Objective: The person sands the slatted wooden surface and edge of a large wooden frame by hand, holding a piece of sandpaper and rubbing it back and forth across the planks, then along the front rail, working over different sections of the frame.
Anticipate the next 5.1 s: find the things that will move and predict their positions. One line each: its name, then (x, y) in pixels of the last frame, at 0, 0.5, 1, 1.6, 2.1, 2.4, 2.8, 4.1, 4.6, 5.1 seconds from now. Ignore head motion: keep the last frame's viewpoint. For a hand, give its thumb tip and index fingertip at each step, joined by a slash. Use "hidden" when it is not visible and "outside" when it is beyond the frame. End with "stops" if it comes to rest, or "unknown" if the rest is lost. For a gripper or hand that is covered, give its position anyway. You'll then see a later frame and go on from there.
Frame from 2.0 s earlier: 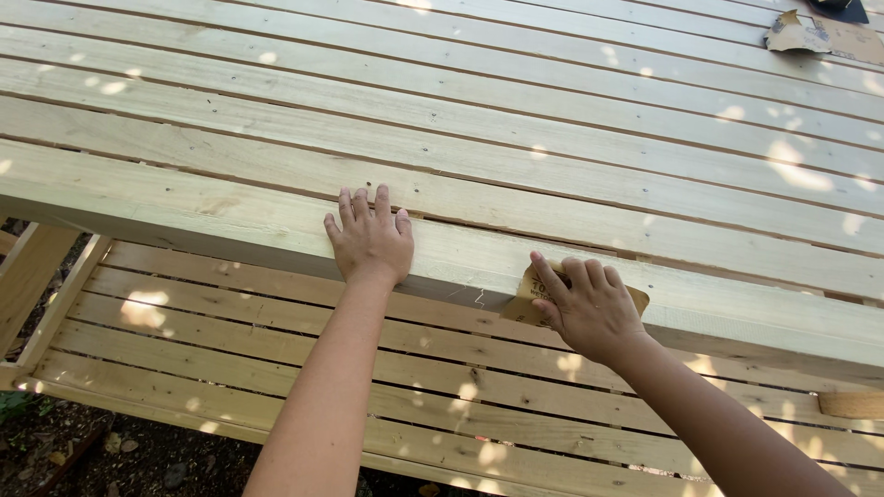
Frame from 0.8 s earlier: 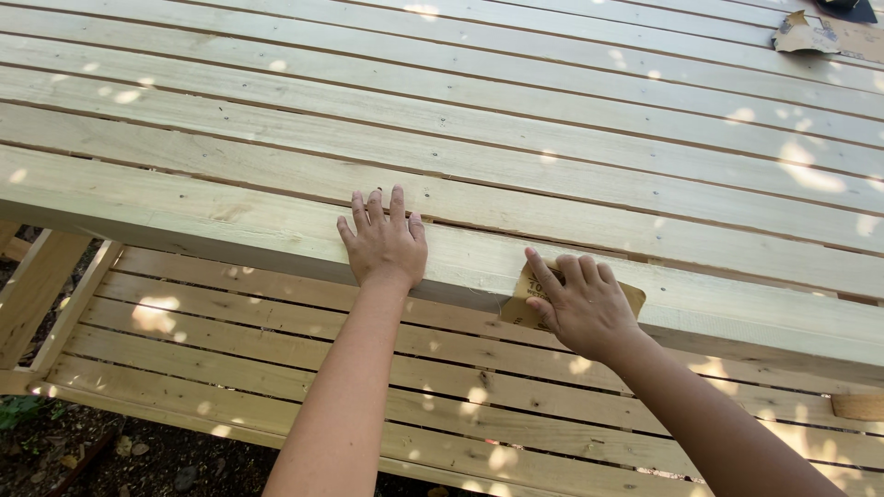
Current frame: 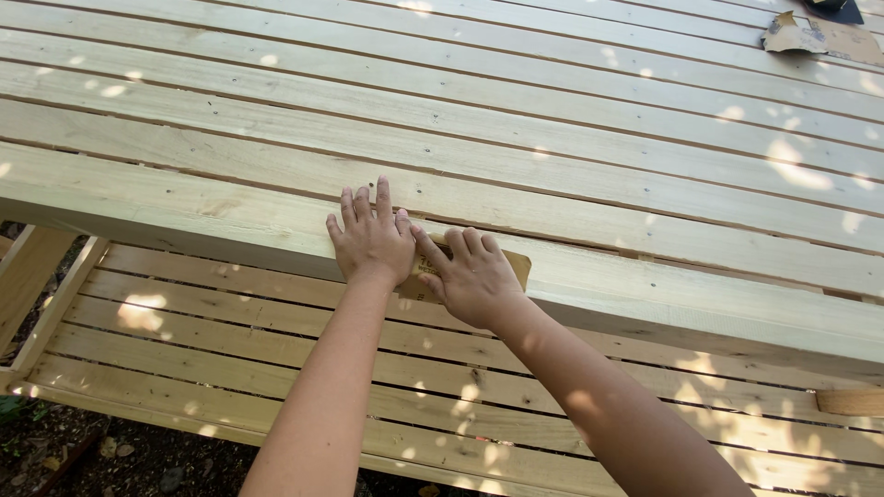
tan sheet of sandpaper: (466, 272) (538, 288) (516, 284) (558, 292) (537, 281) (562, 290) (514, 282) (523, 283) (482, 275) (525, 285)
right hand: (434, 279)/(429, 232) (497, 294)/(494, 248) (496, 289)/(496, 240) (502, 289)/(505, 238) (501, 292)/(505, 240) (513, 296)/(515, 242) (475, 289)/(475, 238) (485, 288)/(485, 238) (459, 282)/(457, 234) (487, 289)/(487, 237)

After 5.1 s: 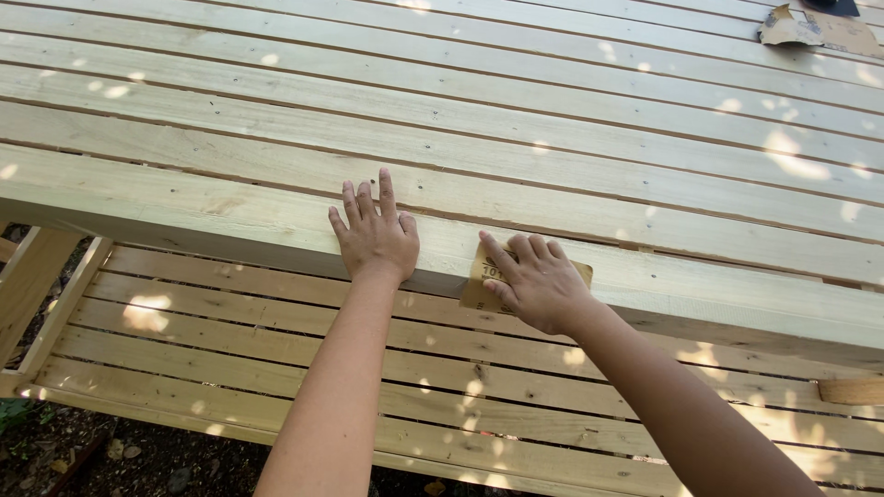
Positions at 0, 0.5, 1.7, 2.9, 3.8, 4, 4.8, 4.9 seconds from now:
tan sheet of sandpaper: (526, 279) (582, 289) (424, 258) (487, 269) (440, 272) (547, 275) (616, 293) (624, 296)
left hand: (403, 214)/(381, 168) (401, 213)/(376, 170) (353, 210)/(330, 170) (352, 209)/(329, 165) (400, 210)/(371, 174) (400, 215)/(373, 175) (492, 282)/(495, 279) (494, 279)/(496, 276)
right hand: (488, 283)/(488, 232) (542, 290)/(543, 239) (393, 264)/(389, 215) (456, 273)/(458, 227) (404, 258)/(413, 208) (507, 285)/(518, 232) (580, 294)/(596, 240) (585, 298)/(602, 243)

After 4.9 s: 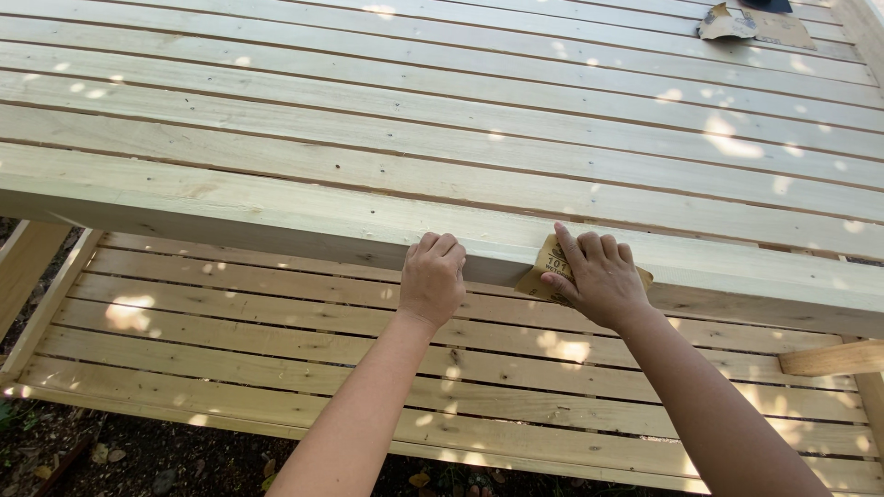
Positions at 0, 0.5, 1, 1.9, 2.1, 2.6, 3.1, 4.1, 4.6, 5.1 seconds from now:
tan sheet of sandpaper: (583, 275) (461, 268) (432, 246) (518, 263) (496, 260) (471, 255) (513, 263) (536, 269) (543, 272) (534, 266)
left hand: (460, 261)/(462, 258) (353, 226)/(349, 211) (356, 211)/(344, 187) (399, 206)/(378, 193) (401, 206)/(379, 191) (400, 205)/(378, 187) (400, 206)/(379, 185) (400, 209)/(380, 185) (400, 208)/(381, 184) (371, 206)/(348, 175)
right hand: (547, 277)/(562, 226) (411, 282)/(421, 222) (394, 248)/(408, 191) (466, 267)/(476, 215) (465, 264)/(472, 214) (449, 261)/(447, 214) (480, 265)/(477, 218) (502, 270)/(497, 225) (506, 270)/(503, 224) (500, 266)/(500, 223)

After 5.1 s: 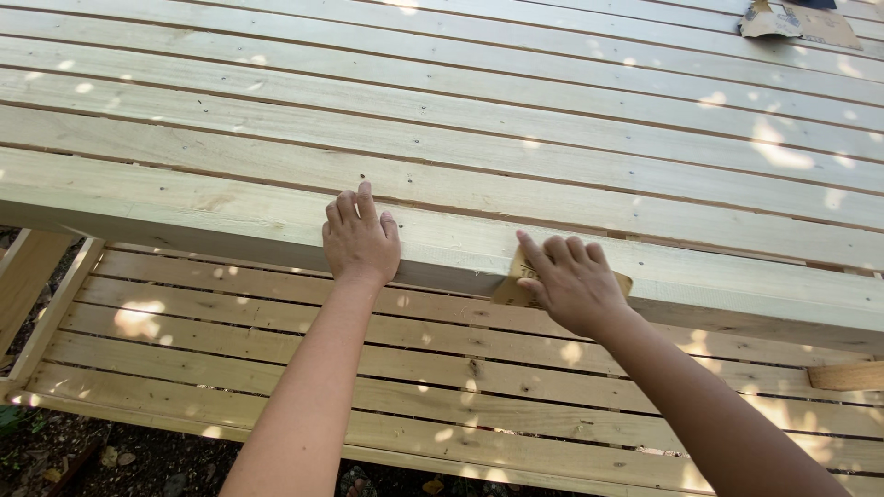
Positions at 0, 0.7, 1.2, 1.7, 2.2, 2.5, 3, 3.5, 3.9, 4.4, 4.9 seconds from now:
tan sheet of sandpaper: (561, 279) (469, 262) (430, 257) (586, 282) (451, 257) (601, 283) (555, 273) (567, 277) (559, 278) (554, 275) (615, 292)
left hand: (387, 213)/(363, 180) (357, 191)/(327, 166) (380, 202)/(351, 174) (380, 202)/(352, 174) (373, 198)/(345, 170) (383, 206)/(357, 177) (390, 210)/(364, 176) (426, 214)/(404, 176) (428, 213)/(410, 177) (426, 217)/(412, 179) (399, 208)/(369, 171)
right hand: (524, 279)/(525, 232) (425, 267)/(428, 214) (388, 266)/(396, 217) (544, 285)/(558, 227) (407, 264)/(418, 209) (556, 286)/(572, 228) (502, 279)/(517, 222) (512, 281)/(523, 226) (509, 282)/(515, 230) (509, 279)/(514, 227) (573, 278)/(583, 227)

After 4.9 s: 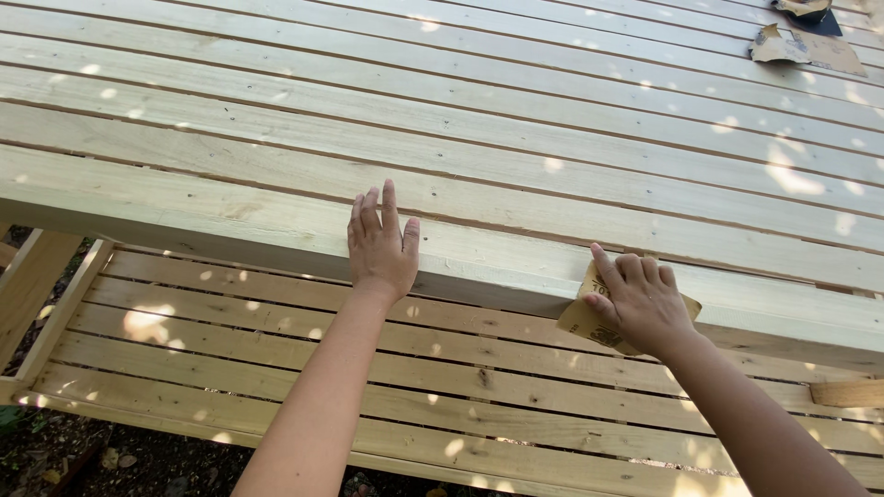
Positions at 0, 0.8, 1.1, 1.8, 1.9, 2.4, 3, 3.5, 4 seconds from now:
tan sheet of sandpaper: (626, 308) (601, 298) (413, 267) (435, 281) (449, 282) (502, 299) (564, 310) (675, 343) (543, 306)
left hand: (415, 220)/(386, 182) (391, 217)/(367, 180) (381, 205)/(355, 176) (392, 211)/(368, 182) (392, 214)/(370, 184) (404, 221)/(378, 189) (404, 222)/(381, 192) (398, 224)/(376, 193) (392, 221)/(371, 192)
right hand: (585, 294)/(595, 244) (552, 305)/(569, 245) (377, 268)/(382, 232) (389, 281)/(403, 234) (406, 277)/(413, 233) (459, 268)/(475, 240) (527, 269)/(542, 249) (649, 288)/(670, 261) (502, 279)/(513, 245)

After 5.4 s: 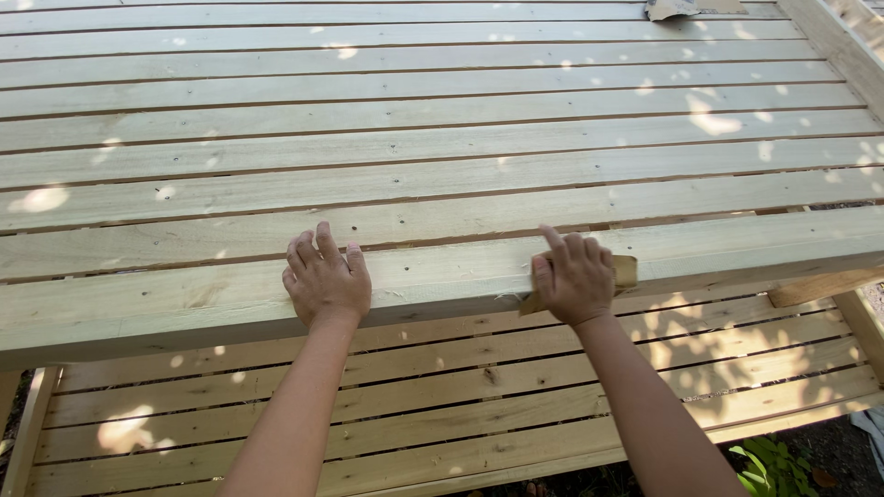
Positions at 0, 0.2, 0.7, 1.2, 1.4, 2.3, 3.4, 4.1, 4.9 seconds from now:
tan sheet of sandpaper: (579, 282) (661, 279) (480, 283) (532, 283) (429, 291) (511, 286) (585, 278) (565, 283) (510, 289)
left hand: (353, 250)/(322, 225) (355, 249)/(325, 225) (347, 244)/(315, 222) (356, 246)/(326, 221) (348, 246)/(315, 224) (348, 247)/(316, 223) (371, 246)/(340, 220) (363, 249)/(335, 224) (362, 250)/(333, 222)
right hand: (542, 257)/(550, 225) (626, 245)/(642, 208) (433, 270)/(434, 231) (483, 246)/(492, 204) (387, 267)/(386, 224) (470, 267)/(473, 230) (550, 255)/(554, 221) (520, 265)/(523, 231) (457, 263)/(458, 221)

